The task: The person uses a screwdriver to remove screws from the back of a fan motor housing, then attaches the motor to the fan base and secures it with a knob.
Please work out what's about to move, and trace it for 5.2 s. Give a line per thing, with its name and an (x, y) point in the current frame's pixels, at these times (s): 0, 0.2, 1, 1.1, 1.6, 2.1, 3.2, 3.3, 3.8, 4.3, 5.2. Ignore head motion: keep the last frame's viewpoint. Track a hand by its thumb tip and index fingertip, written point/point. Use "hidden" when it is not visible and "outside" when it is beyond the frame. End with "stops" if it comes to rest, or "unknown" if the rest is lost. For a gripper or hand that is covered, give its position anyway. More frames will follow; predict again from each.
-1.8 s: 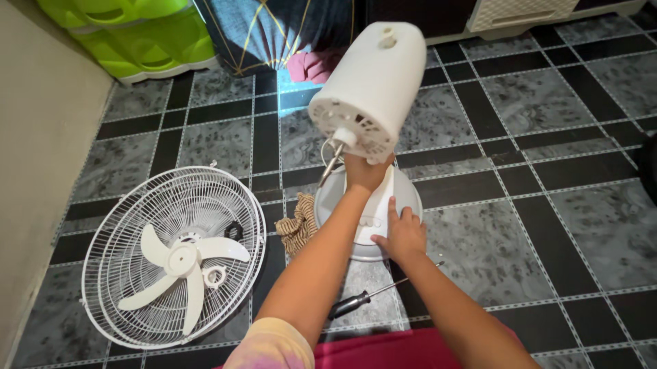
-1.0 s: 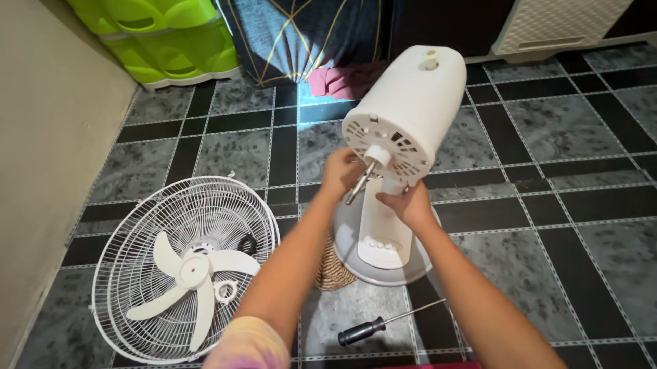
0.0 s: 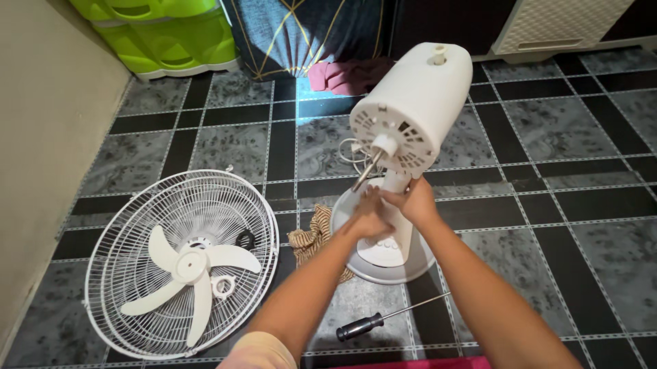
white fan motor with stand: (409, 125) (411, 123) (414, 125) (417, 120) (429, 127) (563, 136) (477, 211) (480, 211) (484, 223) stops
round grey fan base: (388, 246) (388, 246) (388, 246) (384, 236) (381, 238) (390, 244) (359, 274) (359, 275) (354, 291) (358, 295) (348, 291)
black locking knob: (245, 240) (245, 240) (245, 240) (245, 240) (245, 240) (245, 240) (245, 240) (245, 240) (245, 240) (260, 236) (291, 228)
left hand: (387, 227)/(372, 186) (387, 232)/(374, 190) (363, 221)/(355, 207) (354, 206)/(339, 203) (355, 198)/(330, 206) (372, 210)/(365, 202) (422, 270)/(406, 250) (425, 277)/(406, 249) (411, 312)/(408, 273) (273, 240)/(276, 229) (303, 238)/(292, 223)
right hand: (380, 193)/(395, 168) (383, 193)/(397, 173) (383, 199)/(409, 168) (382, 198)/(410, 168) (383, 199)/(409, 183) (430, 201)/(434, 189) (413, 231)/(401, 234) (410, 232)/(396, 238) (382, 241)/(399, 206) (387, 254)/(389, 212) (377, 254)/(381, 212)

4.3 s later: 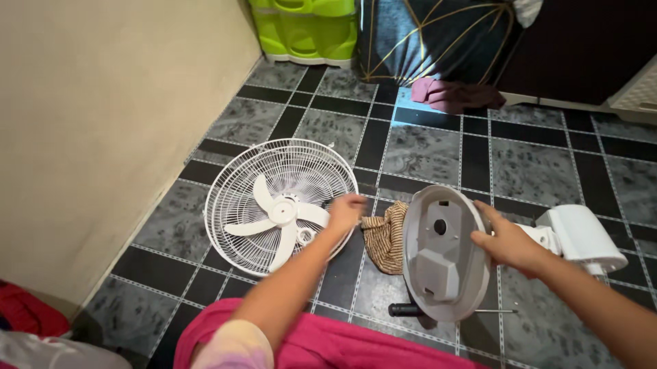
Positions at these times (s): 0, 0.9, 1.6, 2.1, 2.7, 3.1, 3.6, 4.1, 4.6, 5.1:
round grey fan base: (446, 253) (443, 249) (447, 253) (447, 255) (445, 255) (454, 256) (526, 241) (588, 252) (626, 264) (624, 276)
black locking knob: (346, 203) (382, 201) (433, 224) (433, 229) (432, 227) (445, 227) (517, 206) (605, 214) outside outside
left hand: (362, 207)/(366, 199) (398, 206)/(390, 193) (441, 235)/(435, 214) (441, 230)/(434, 209) (445, 235)/(435, 219) (457, 236)/(445, 217) (530, 223)/(508, 191) (631, 237)/(636, 199) outside outside
right hand: (471, 235)/(478, 205) (465, 230)/(473, 201) (468, 232)/(474, 202) (466, 233)/(473, 203) (467, 235)/(474, 203) (485, 245)/(488, 208) (609, 226)/(601, 199) outside outside outside

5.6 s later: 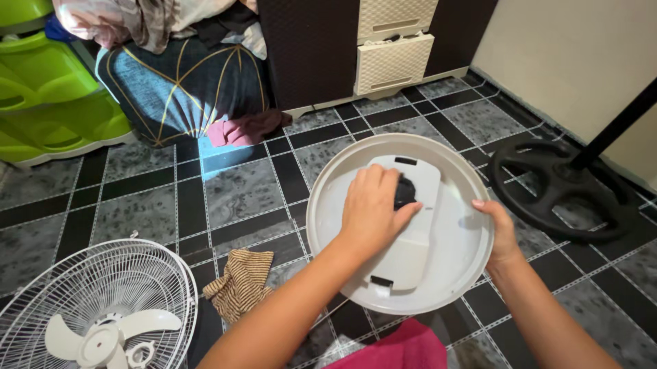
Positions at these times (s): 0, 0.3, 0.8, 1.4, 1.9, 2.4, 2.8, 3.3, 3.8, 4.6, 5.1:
round grey fan base: (400, 224) (404, 221) (401, 226) (388, 227) (379, 220) (376, 229) (377, 221) (375, 215) (367, 226) (366, 224) (368, 232)
black locking knob: (404, 191) (410, 189) (406, 195) (383, 196) (378, 195) (373, 195) (376, 191) (378, 185) (361, 190) (368, 198) (361, 203)
left hand: (413, 211)/(403, 176) (405, 209)/(409, 175) (410, 210)/(412, 173) (390, 220)/(379, 180) (382, 212)/(387, 196) (391, 202)/(361, 184) (372, 211)/(386, 200) (388, 199)/(373, 174) (379, 195)/(351, 172) (369, 217)/(371, 186) (358, 224)/(373, 195)
right hand: (480, 203)/(454, 199) (483, 204)/(456, 200) (478, 204)/(453, 202) (459, 201)/(440, 192) (448, 196)/(429, 183) (441, 200)/(422, 186) (442, 199)/(424, 182) (445, 197)/(428, 183) (428, 202)/(413, 187) stops

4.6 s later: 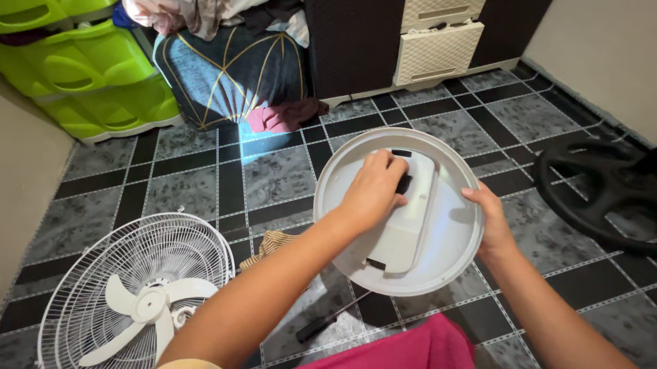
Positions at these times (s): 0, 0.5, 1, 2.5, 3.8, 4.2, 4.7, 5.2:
white fan motor with stand: hidden hidden hidden hidden (405, 189) (399, 199) (399, 202) (406, 135)
round grey fan base: (398, 212) (400, 219) (398, 214) (386, 221) (332, 248) (320, 257) (304, 251) (329, 239)
black locking knob: (403, 183) (397, 187) (401, 183) (386, 191) (314, 226) (314, 226) hidden hidden
left hand: (402, 204)/(406, 173) (391, 210)/(408, 181) (390, 196)/(399, 178) (394, 205)/(382, 180) (393, 237)/(377, 200) (366, 245)/(359, 216) (320, 255)/(317, 229) (317, 251)/(314, 231)
right hand: (467, 191)/(449, 177) (466, 195)/(448, 179) (464, 196)/(448, 177) (448, 202)/(437, 182) (400, 207)/(392, 214) (382, 200)/(377, 206) (380, 206)/(381, 207) (377, 168)/(399, 156)

